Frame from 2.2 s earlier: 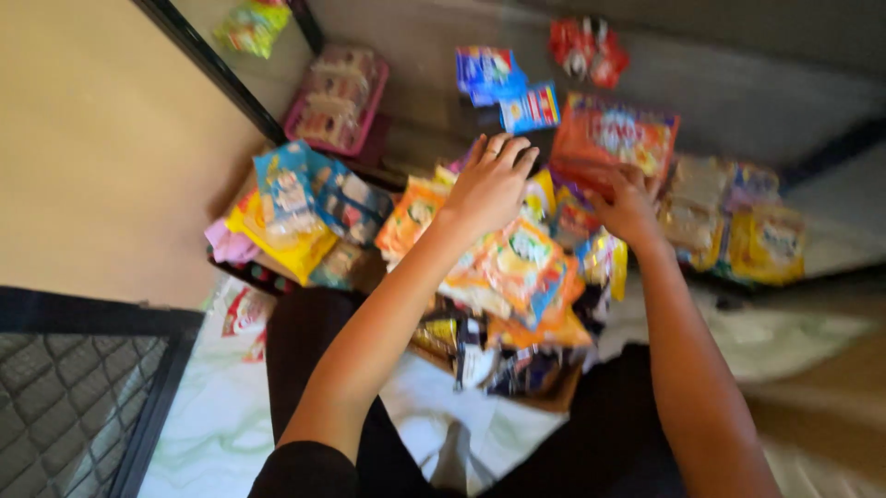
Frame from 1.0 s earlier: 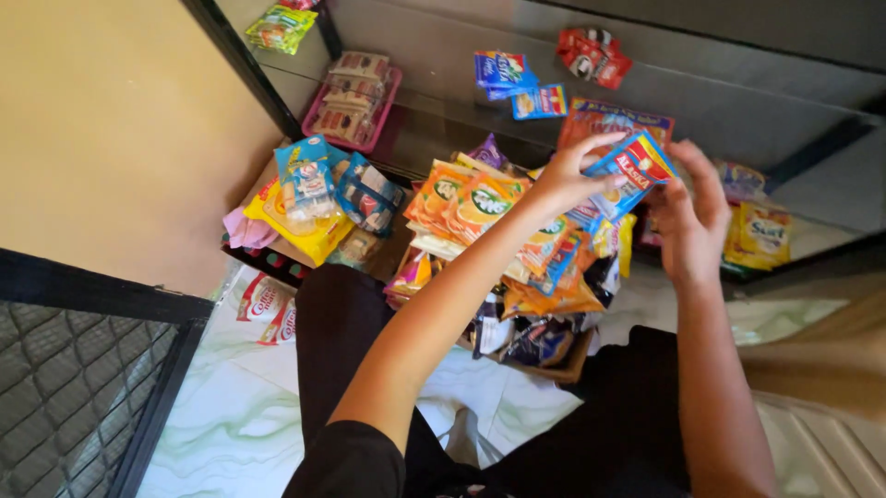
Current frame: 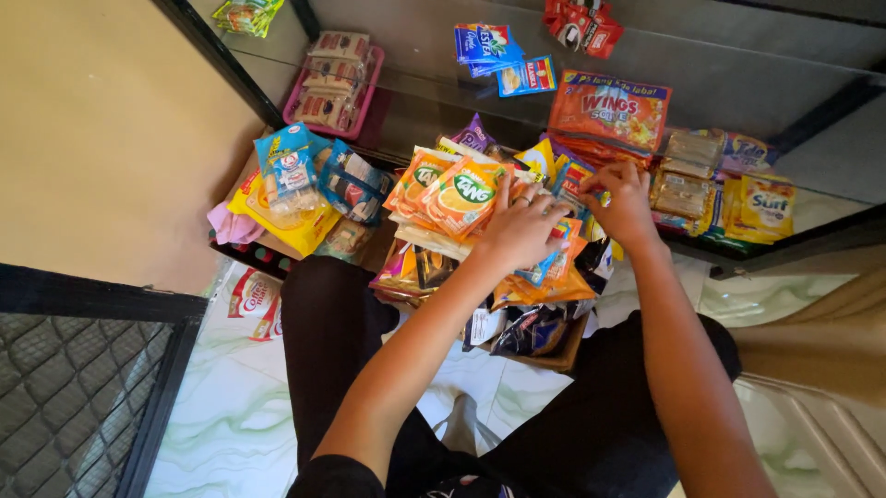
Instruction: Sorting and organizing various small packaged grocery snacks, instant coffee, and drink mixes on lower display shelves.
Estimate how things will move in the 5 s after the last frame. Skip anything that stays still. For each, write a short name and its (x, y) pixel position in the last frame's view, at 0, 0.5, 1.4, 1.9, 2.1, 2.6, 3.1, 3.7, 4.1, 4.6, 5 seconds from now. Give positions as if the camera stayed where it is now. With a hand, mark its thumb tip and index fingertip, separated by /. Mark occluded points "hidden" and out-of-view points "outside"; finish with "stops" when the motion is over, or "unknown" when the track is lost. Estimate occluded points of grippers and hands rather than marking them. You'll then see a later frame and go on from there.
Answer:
blue Alaska milk sachet: (526, 76) (538, 79) (596, 129) (626, 187) (656, 181) (584, 205) (582, 206) (593, 181) (580, 191) (575, 188) (571, 185)
stack of blue Nestea sachets: (486, 46) (486, 46) (486, 46) (486, 46) (486, 46) (486, 46) (486, 46) (486, 46) (486, 46) (486, 46) (473, 64)
left hand: (565, 245)/(566, 207) (529, 136)/(523, 84) (607, 128)/(605, 95) (614, 203)/(612, 134) (598, 205)/(601, 152) (577, 203)/(575, 174) (566, 193)/(571, 197) (579, 265)/(572, 219) (580, 268)/(573, 224) (576, 225)/(563, 177) (477, 137)/(463, 104)
right hand: (585, 197)/(588, 184) (583, 135)/(584, 108) (631, 139)/(619, 116) (642, 175)/(645, 166) (679, 161)/(663, 159) (612, 189)/(616, 184) (631, 169)/(614, 171) (613, 177)/(623, 159) (589, 189)/(592, 175) (572, 161)/(564, 150) (466, 105)/(478, 49)

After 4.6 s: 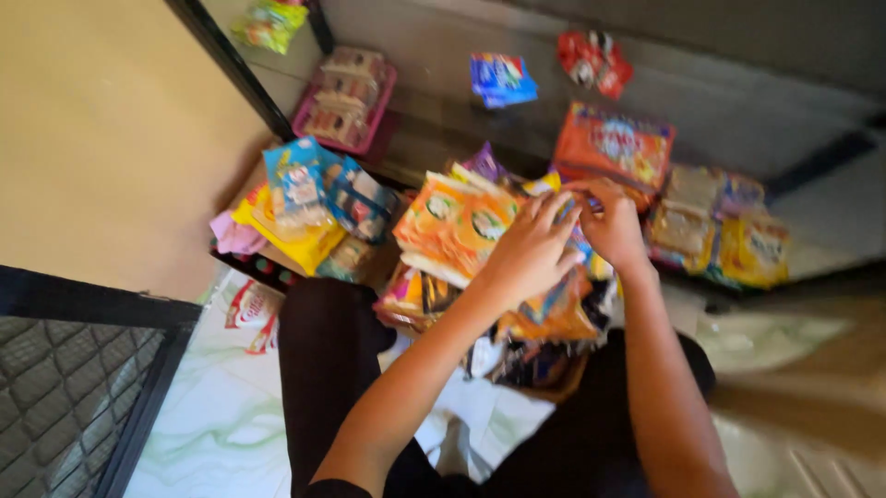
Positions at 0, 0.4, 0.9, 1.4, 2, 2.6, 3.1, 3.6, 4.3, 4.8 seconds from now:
blue Alaska milk sachet: (594, 221) (602, 211) (612, 198) stops
blue Nestea apple sachet: hidden hidden hidden hidden (583, 238) (521, 188) (544, 222) (532, 219) hidden hidden
blue Nestea apple sachet: hidden hidden hidden (663, 125) (607, 236) (640, 224) (616, 194) (561, 241) (565, 254) (565, 254)
stack of blue Nestea sachets: (501, 77) (484, 96) (510, 138) (589, 108) stops
left hand: (579, 263)/(569, 213) (484, 164)/(471, 131) (499, 173)/(486, 144) (521, 199)/(521, 159) (557, 242)/(548, 184) (508, 209)/(484, 164) (551, 282)/(557, 271) (529, 276)/(537, 266) (587, 158)/(565, 110) (566, 149)/(560, 141)
right hand: (578, 197)/(571, 186) (475, 132)/(490, 78) (517, 178)/(502, 156) (687, 101)/(703, 88) (650, 209)/(616, 171) (657, 217)/(655, 186) (625, 214)/(628, 189) (565, 266)/(548, 235) (612, 192)/(632, 144) (597, 191)/(624, 147)

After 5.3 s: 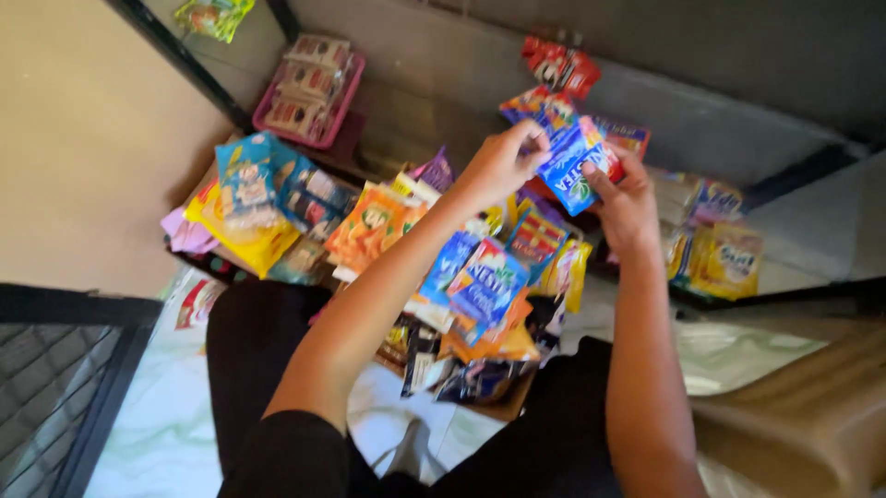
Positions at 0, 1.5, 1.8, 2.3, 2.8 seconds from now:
blue Nestea apple sachet: (576, 167) (536, 229) (536, 229) (536, 229) hidden
blue Nestea apple sachet: hidden (565, 118) (552, 125) (572, 135) (530, 198)
left hand: (549, 155)/(544, 147) (551, 141)/(551, 117) (537, 134)/(521, 91) (546, 154)/(543, 122) (527, 218)/(534, 185)
right hand: (586, 167)/(596, 145) (575, 176)/(583, 132) (565, 166)/(592, 119) (591, 145)/(611, 120) (536, 212)/(541, 191)

